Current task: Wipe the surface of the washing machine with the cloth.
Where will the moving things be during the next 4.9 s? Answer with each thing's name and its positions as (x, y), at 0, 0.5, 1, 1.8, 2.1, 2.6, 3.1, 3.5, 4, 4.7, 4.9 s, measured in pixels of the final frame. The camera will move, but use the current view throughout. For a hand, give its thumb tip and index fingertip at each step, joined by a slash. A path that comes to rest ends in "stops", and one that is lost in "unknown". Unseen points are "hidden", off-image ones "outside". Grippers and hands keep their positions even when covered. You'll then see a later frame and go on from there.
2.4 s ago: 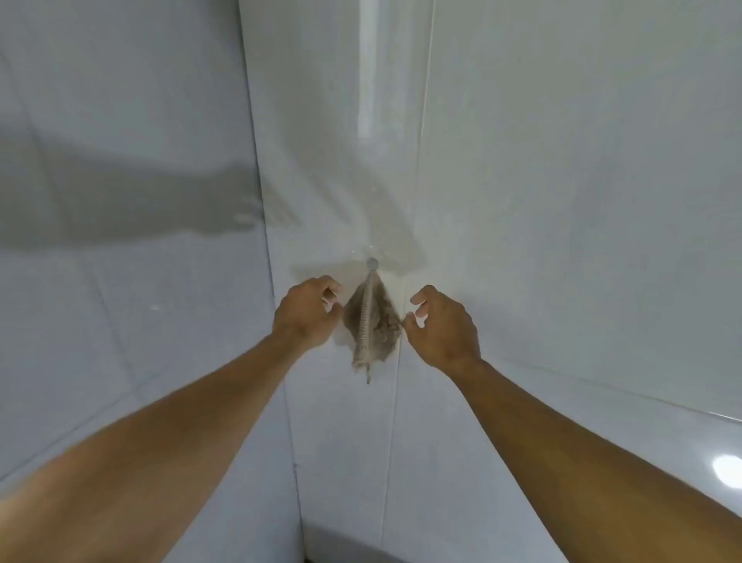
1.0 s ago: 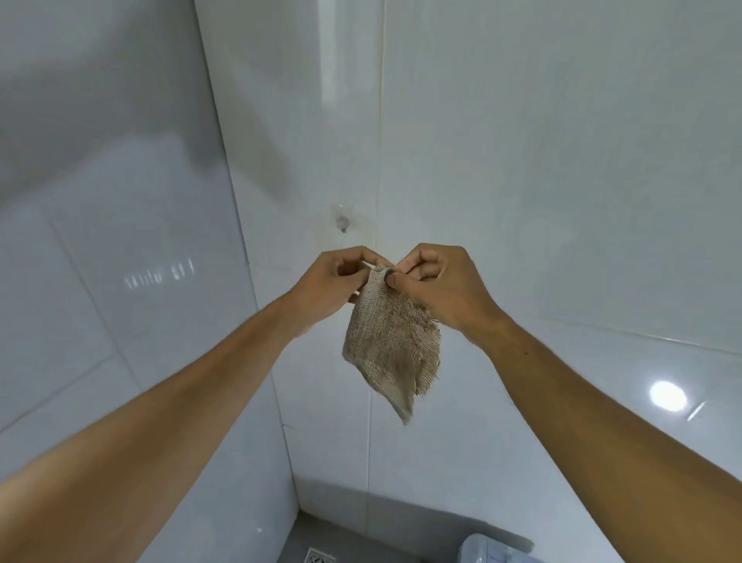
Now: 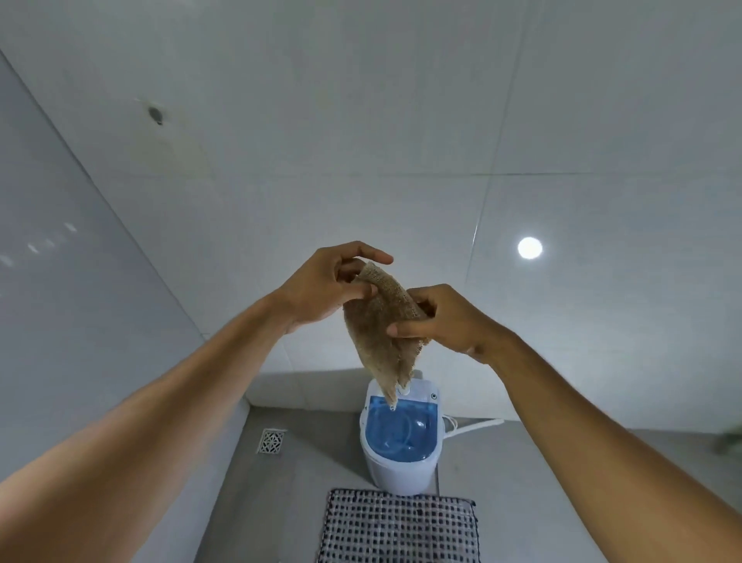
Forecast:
brown woven cloth: (383, 329) (406, 394) (406, 422) (451, 411) (460, 408) (456, 385) (427, 378) (419, 389) (429, 404) (432, 425) (431, 431)
left hand: (374, 293)/(390, 264) (386, 377)/(392, 352) (397, 403)/(402, 387) (381, 440)/(384, 430) (374, 465)/(376, 449) (375, 469)/(376, 449) (373, 471)/(376, 447) (373, 470)/(376, 447) (375, 473)/(376, 448) (375, 478)/(375, 448) (375, 479)/(375, 448)
right hand: (389, 326)/(390, 314) (408, 366)/(405, 357) (413, 405)/(397, 399) (457, 407)/(448, 404) (460, 404)/(458, 400) (450, 382)/(445, 385) (421, 388)/(425, 382) (417, 402)/(416, 387) (425, 419)/(426, 399) (425, 437)/(430, 419) (423, 443)/(428, 425)

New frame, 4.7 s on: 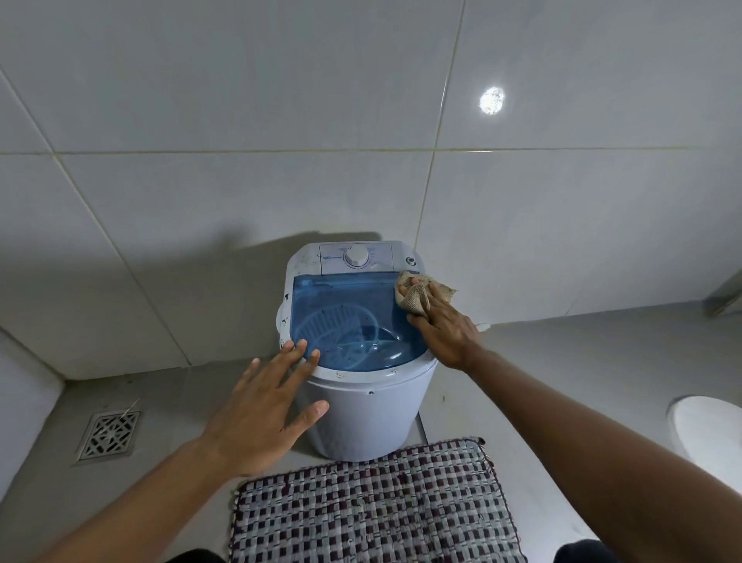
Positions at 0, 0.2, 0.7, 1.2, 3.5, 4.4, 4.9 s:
brown woven cloth: (419, 294) (420, 304) (421, 313) (419, 333) (369, 345) (291, 371) (279, 341)
left hand: (322, 400)/(315, 346) (323, 402)/(315, 346) (321, 398)/(315, 345) (320, 402)/(314, 344) (304, 415)/(310, 349) (349, 461)/(359, 419) (361, 442)/(350, 371)
right hand: (412, 311)/(413, 283) (412, 321)/(412, 292) (409, 330)/(413, 300) (398, 346)/(415, 315) (377, 336)/(367, 334) (313, 392)/(281, 379) (277, 362)/(265, 339)

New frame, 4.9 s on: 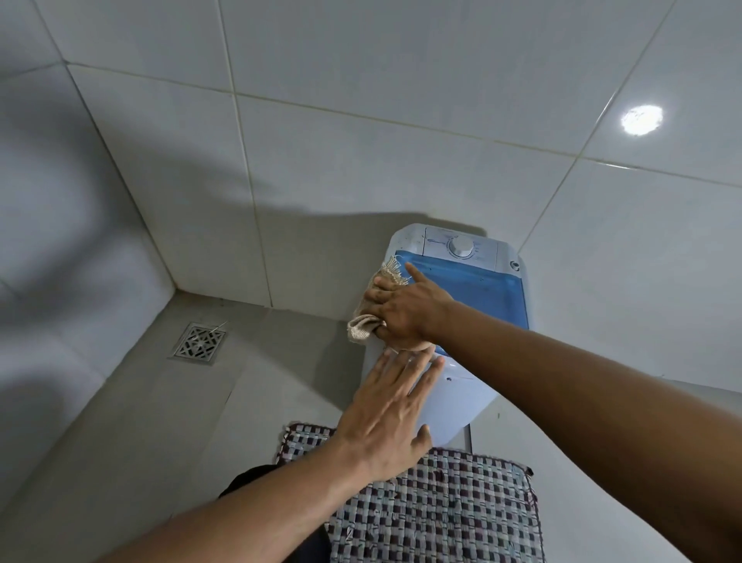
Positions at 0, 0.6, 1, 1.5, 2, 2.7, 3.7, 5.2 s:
brown woven cloth: (374, 304) (378, 277) (403, 210) (432, 217) (416, 228) (388, 251) (403, 277) (409, 287)
left hand: (431, 421)/(438, 351) (424, 421)/(436, 350) (421, 418)/(440, 346) (406, 416)/(427, 336) (406, 417)/(429, 335) (406, 415)/(428, 336) (408, 414)/(428, 332) (408, 418)/(423, 337)
right hand: (370, 322)/(360, 299) (369, 292)/(368, 274) (422, 199)/(411, 205) (424, 225)/(433, 222) (395, 239)/(402, 215) (370, 271)/(380, 246) (429, 253)/(412, 267) (400, 315)/(391, 280)

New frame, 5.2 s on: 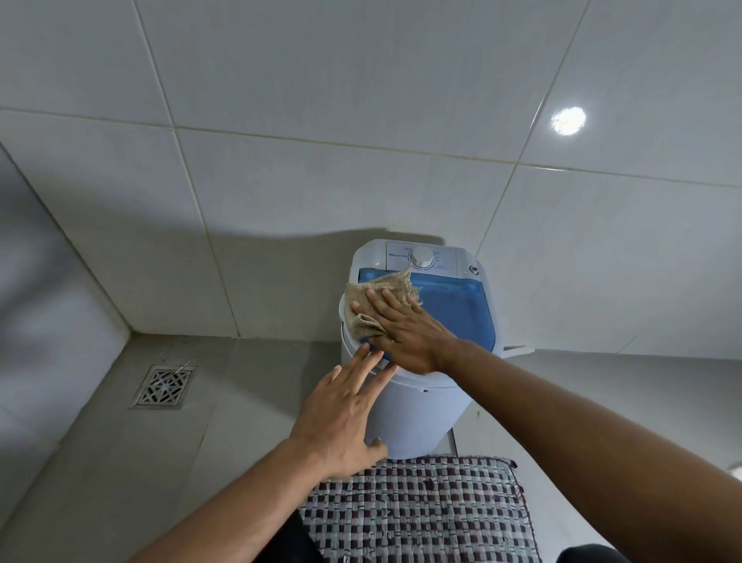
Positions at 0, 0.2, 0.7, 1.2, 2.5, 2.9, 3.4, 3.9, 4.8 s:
brown woven cloth: (376, 304) (376, 315) (425, 314) (454, 262) (446, 322) (515, 250) (473, 310) (456, 349) (401, 308)
left hand: (390, 437)/(395, 354) (388, 436)/(394, 354) (389, 435)/(395, 353) (389, 437)/(396, 355) (401, 437)/(397, 354) (404, 439)/(395, 352) (405, 440)/(398, 353) (403, 446)/(396, 355) (397, 443)/(393, 354)
right hand: (370, 333)/(358, 300) (375, 344)/(365, 312) (449, 291)/(427, 298) (441, 277)/(442, 256) (463, 317)/(441, 317) (520, 239)/(502, 250) (464, 332)/(466, 299) (417, 359)/(445, 331) (417, 301)/(394, 306)

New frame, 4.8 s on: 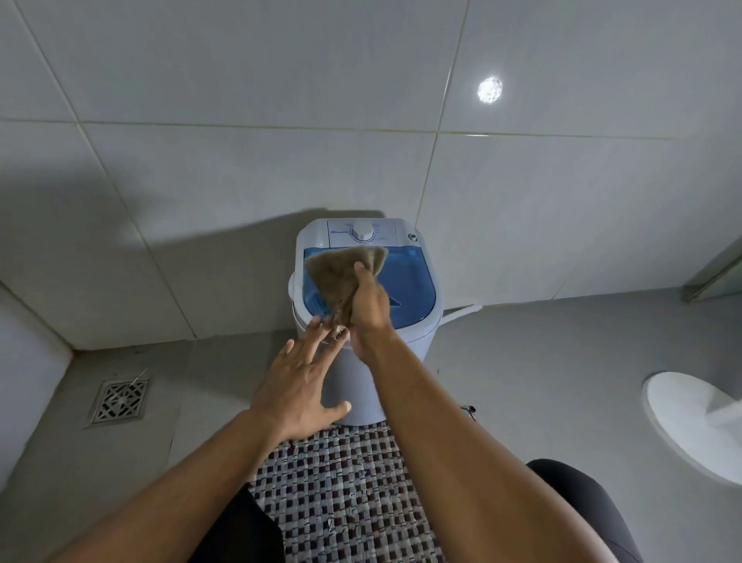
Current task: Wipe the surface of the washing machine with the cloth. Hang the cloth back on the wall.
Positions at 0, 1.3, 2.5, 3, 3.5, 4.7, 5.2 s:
brown woven cloth: (342, 277) (343, 274) (403, 306) (354, 287) (345, 273) hidden hidden
left hand: (356, 401)/(342, 322) (358, 397)/(346, 321) (394, 271)/(383, 260) (361, 233)/(357, 232) (316, 205)/(324, 214) unknown
right hand: (356, 268)/(336, 277) (336, 293)/(324, 271) (404, 266)/(394, 277) (373, 239)/(382, 232) (347, 190)/(355, 193) unknown

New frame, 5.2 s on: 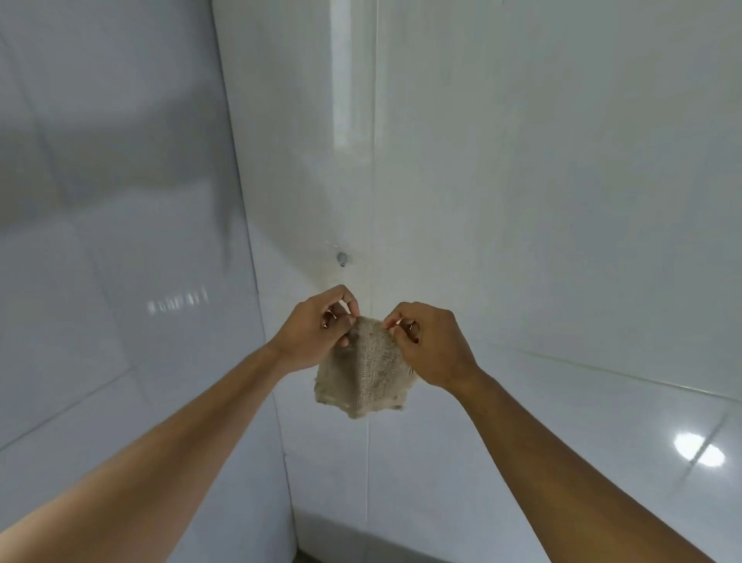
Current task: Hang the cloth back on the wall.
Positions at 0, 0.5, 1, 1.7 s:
brown woven cloth: (365, 368) (340, 304) (341, 304) (339, 310)
left hand: (348, 317)/(354, 319) (328, 275)/(331, 267) (331, 270)/(333, 264) (329, 284)/(329, 278)
right hand: (396, 327)/(386, 329) (350, 273)/(350, 266) (350, 270)/(350, 264) (357, 289)/(354, 286)

